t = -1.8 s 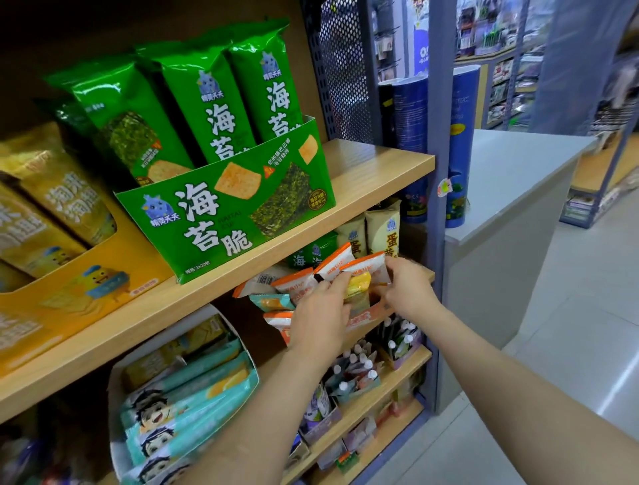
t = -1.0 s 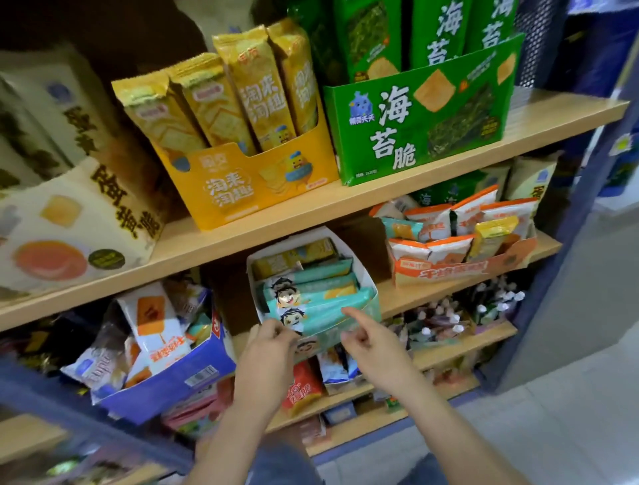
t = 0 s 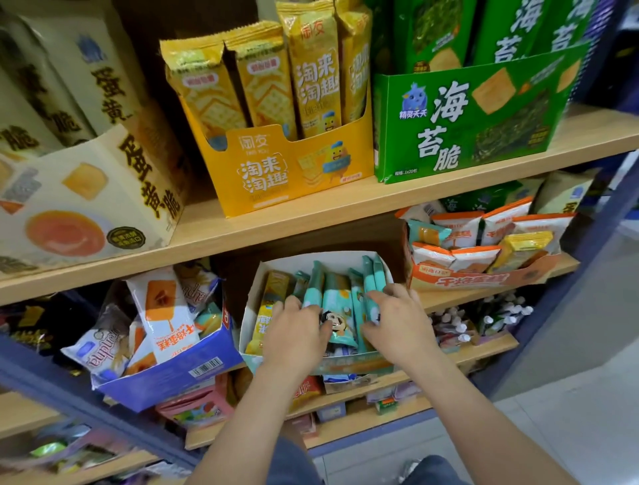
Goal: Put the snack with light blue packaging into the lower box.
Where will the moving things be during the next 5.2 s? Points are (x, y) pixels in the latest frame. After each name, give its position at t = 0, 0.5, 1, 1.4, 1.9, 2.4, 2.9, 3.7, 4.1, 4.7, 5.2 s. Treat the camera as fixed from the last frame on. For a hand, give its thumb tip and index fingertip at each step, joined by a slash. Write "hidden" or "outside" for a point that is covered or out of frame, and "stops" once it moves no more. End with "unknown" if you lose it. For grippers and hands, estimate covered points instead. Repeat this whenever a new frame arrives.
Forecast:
bunch of teal snack packets: (345, 300) (350, 286) (344, 288) (344, 287) (341, 291) (352, 285) (354, 280) (348, 280) (349, 289) (352, 280) (358, 278)
left hand: (331, 312)/(319, 304) (357, 316)/(343, 300) (347, 319)/(324, 313) (346, 314)/(321, 311) (343, 311)/(324, 324) (356, 316)/(354, 312) (368, 332)/(380, 327) (367, 308)/(381, 307) (332, 298)/(317, 285) (344, 282)/(329, 268) (345, 283)/(329, 260)
right hand: (363, 317)/(368, 284) (351, 310)/(342, 291) (365, 334)/(364, 296) (366, 328)/(359, 298) (367, 325)/(363, 302) (373, 312)/(367, 297) (378, 308)/(370, 307) (356, 325)/(363, 298) (371, 306)/(360, 290) (364, 287)/(367, 285) (341, 321)/(357, 272)

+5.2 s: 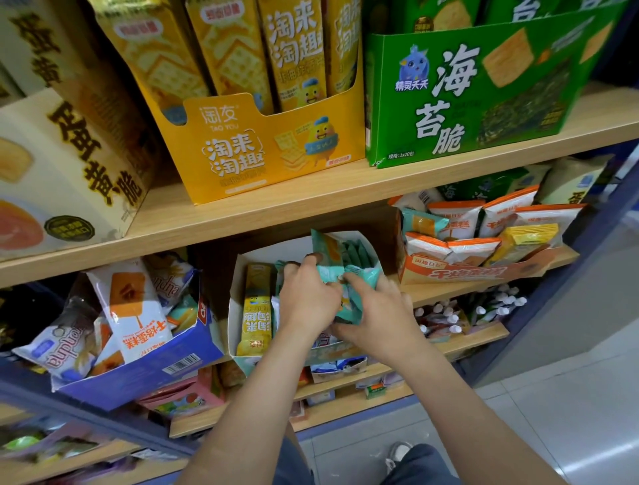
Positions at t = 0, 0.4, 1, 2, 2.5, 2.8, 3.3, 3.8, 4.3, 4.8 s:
bunch of teal snack packets: (345, 272) (344, 268) (341, 275) (339, 277) (325, 266) stops
bunch of light blue and white wafer packets: (281, 312) (281, 312) (312, 333) (264, 306) (279, 284) (288, 299) (281, 291) (320, 294) (325, 309) (333, 334)
left hand: (331, 277)/(315, 251) (350, 301)/(353, 251) (338, 309)/(320, 310) (285, 273)/(269, 282) (282, 246)/(276, 250) (275, 268)/(272, 276) (271, 294)/(267, 279) (314, 292)/(308, 287) (315, 306)/(299, 283) (277, 360)/(263, 327)
right hand: (326, 318)/(345, 264) (334, 315)/(337, 277) (342, 301)/(359, 251) (332, 307)/(343, 290) (301, 274)/(330, 262) (303, 304)/(307, 286) (291, 298)/(317, 278) (329, 302)/(353, 280) (365, 276)/(368, 256) (321, 330)/(370, 265)

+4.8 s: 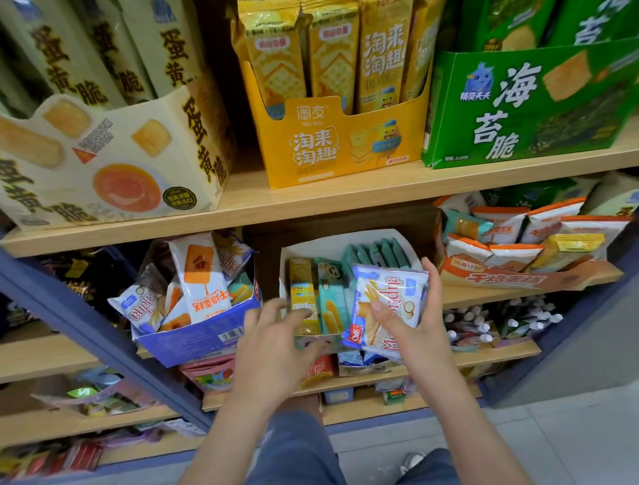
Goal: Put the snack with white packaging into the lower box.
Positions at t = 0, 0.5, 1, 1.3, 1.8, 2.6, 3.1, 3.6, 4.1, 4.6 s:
teal and white display box: (354, 295) (364, 272) (371, 269) stops
bunch of light blue and white wafer packets: (385, 310) (395, 276) (261, 320) (216, 318) (237, 311) (270, 297) (276, 295) (267, 276) (203, 279) (206, 290)
light blue and white wafer packet: hidden hidden (243, 322) (164, 308) (126, 292) (152, 275) (152, 275) hidden hidden hidden
bunch of white and orange cake packets: (201, 276) (201, 276) (201, 276) (201, 276) (201, 276) (201, 276) (190, 283) (176, 278) (13, 318) (14, 325)
left hand: (325, 335)/(312, 306) (347, 304)/(342, 305) (247, 334)/(253, 327) (163, 318)/(177, 316) (133, 297)/(111, 274) (168, 341)/(174, 332) (205, 309)/(175, 302) (197, 312)/(185, 292) (97, 318)/(68, 297) (72, 316)/(78, 307)
right hand: (374, 306)/(420, 255) (377, 270)/(450, 222) (247, 304)/(257, 291) (190, 337)/(207, 285) (221, 318)/(239, 275) (258, 310)/(258, 301) (262, 309)/(273, 296) (252, 281)/(281, 259) (192, 293)/(218, 251) (196, 313)/(225, 261)

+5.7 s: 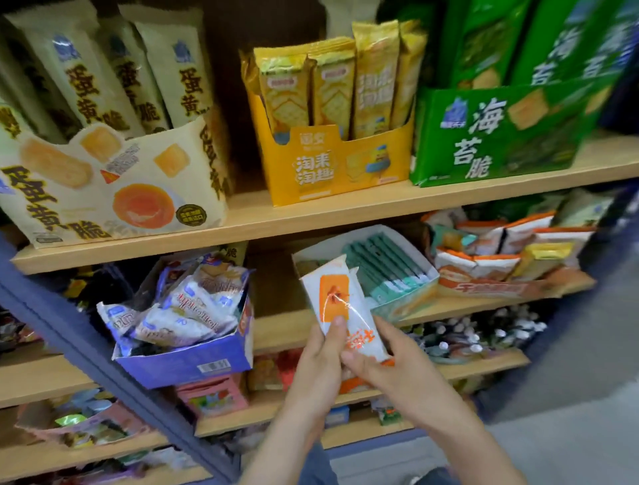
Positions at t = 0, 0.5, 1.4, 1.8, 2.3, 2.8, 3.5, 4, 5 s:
teal and white display box: (367, 275) (367, 275) (367, 275) (367, 275) (367, 275) (377, 277) (364, 298) (359, 295) (358, 254)
bunch of white and orange cake packets: (344, 318) (545, 287) (615, 233) (565, 229) (564, 241) (563, 234) stops
yellow cracker packet: (326, 290) (326, 290) (326, 290) (326, 290) (326, 290) (326, 290) (309, 302) (320, 294) (250, 153)
left hand: (343, 318)/(352, 312) (473, 286)/(483, 267) (456, 260)/(470, 260) (495, 267)/(511, 235) (499, 270)/(527, 238) (367, 323)/(355, 315) (313, 325)/(318, 322) (300, 314)/(296, 296) (259, 107)/(245, 86)
right hand: (343, 352)/(341, 321) (542, 319)/(559, 291) outside (582, 230)/(584, 201) (577, 261)/(602, 208) (454, 294)/(440, 271) (317, 326)/(321, 324) (331, 312)/(336, 303) (296, 99)/outside

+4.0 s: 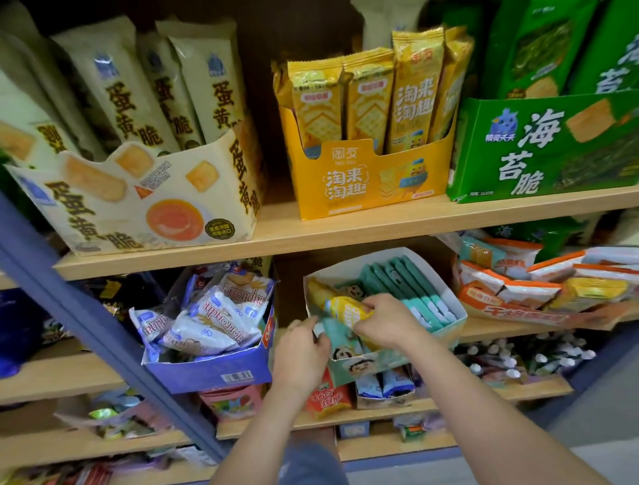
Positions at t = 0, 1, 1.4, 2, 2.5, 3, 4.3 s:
teal and white display box: (383, 312) (372, 283) stops
yellow cracker packet: (341, 308) (275, 171) (205, 47) (334, 90) (313, 120) hidden hidden
long cream egg-yolk crisp packet: (387, 20) (387, 20) (387, 20) (387, 20) (387, 20) (389, 40) outside
bunch of yellow cracker packets: (377, 95) (377, 95) (393, 96) (406, 89) (405, 83) (400, 104) (396, 94)
left hand: (321, 330)/(317, 310) (287, 130)/(273, 105) (225, 19)/outside (324, 96)/outside (313, 72)/(322, 49) (413, 92)/(424, 53) (387, 99)/(384, 62)
right hand: (353, 330)/(359, 320) (325, 114)/(330, 1) (331, 56)/(329, 55) (344, 63)/outside (331, 38)/(318, 46) outside outside

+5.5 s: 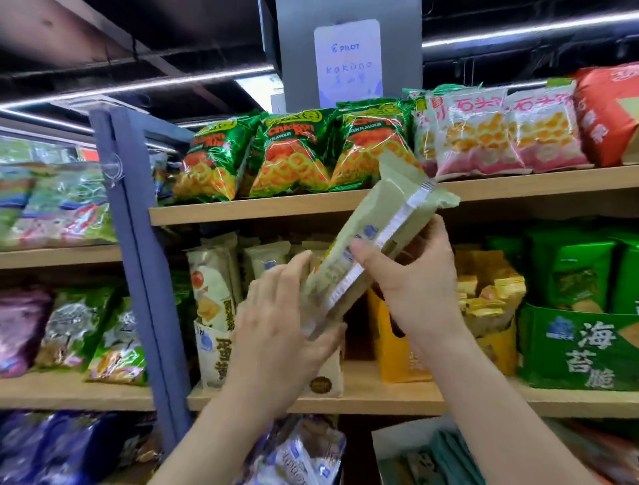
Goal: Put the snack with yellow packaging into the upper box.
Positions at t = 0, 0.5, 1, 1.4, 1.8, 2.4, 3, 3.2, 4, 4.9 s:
long cream egg-yolk crisp packet: (371, 245) (307, 244) (301, 221) (302, 271) (322, 277) (341, 271) stops
yellow cracker display box: (449, 352) (449, 352) (449, 352) (449, 352) (449, 352) (449, 352) (460, 368) (459, 368) (456, 368) (454, 366)
bunch of yellow cracker packets: (481, 300) (481, 300) (481, 300) (481, 300) (481, 300) (443, 299) (479, 293) (483, 289) (476, 291) (474, 290)
left hand: (348, 328)/(310, 254) (317, 294)/(318, 255) (325, 238)/(318, 203) (319, 275)/(308, 243) (318, 286)/(305, 248) (405, 313)/(406, 263) (474, 304)/(450, 286) (477, 295)/(448, 282) (392, 261)/(389, 266) (378, 277)/(400, 271)
right hand: (349, 244)/(386, 212) (299, 278)/(321, 232) (317, 264)/(324, 255) (318, 309)/(317, 297) (317, 312)/(313, 286) (455, 305)/(456, 247) (477, 305)/(479, 266) (480, 304)/(468, 262) (416, 297)/(421, 269) (426, 287)/(413, 256)

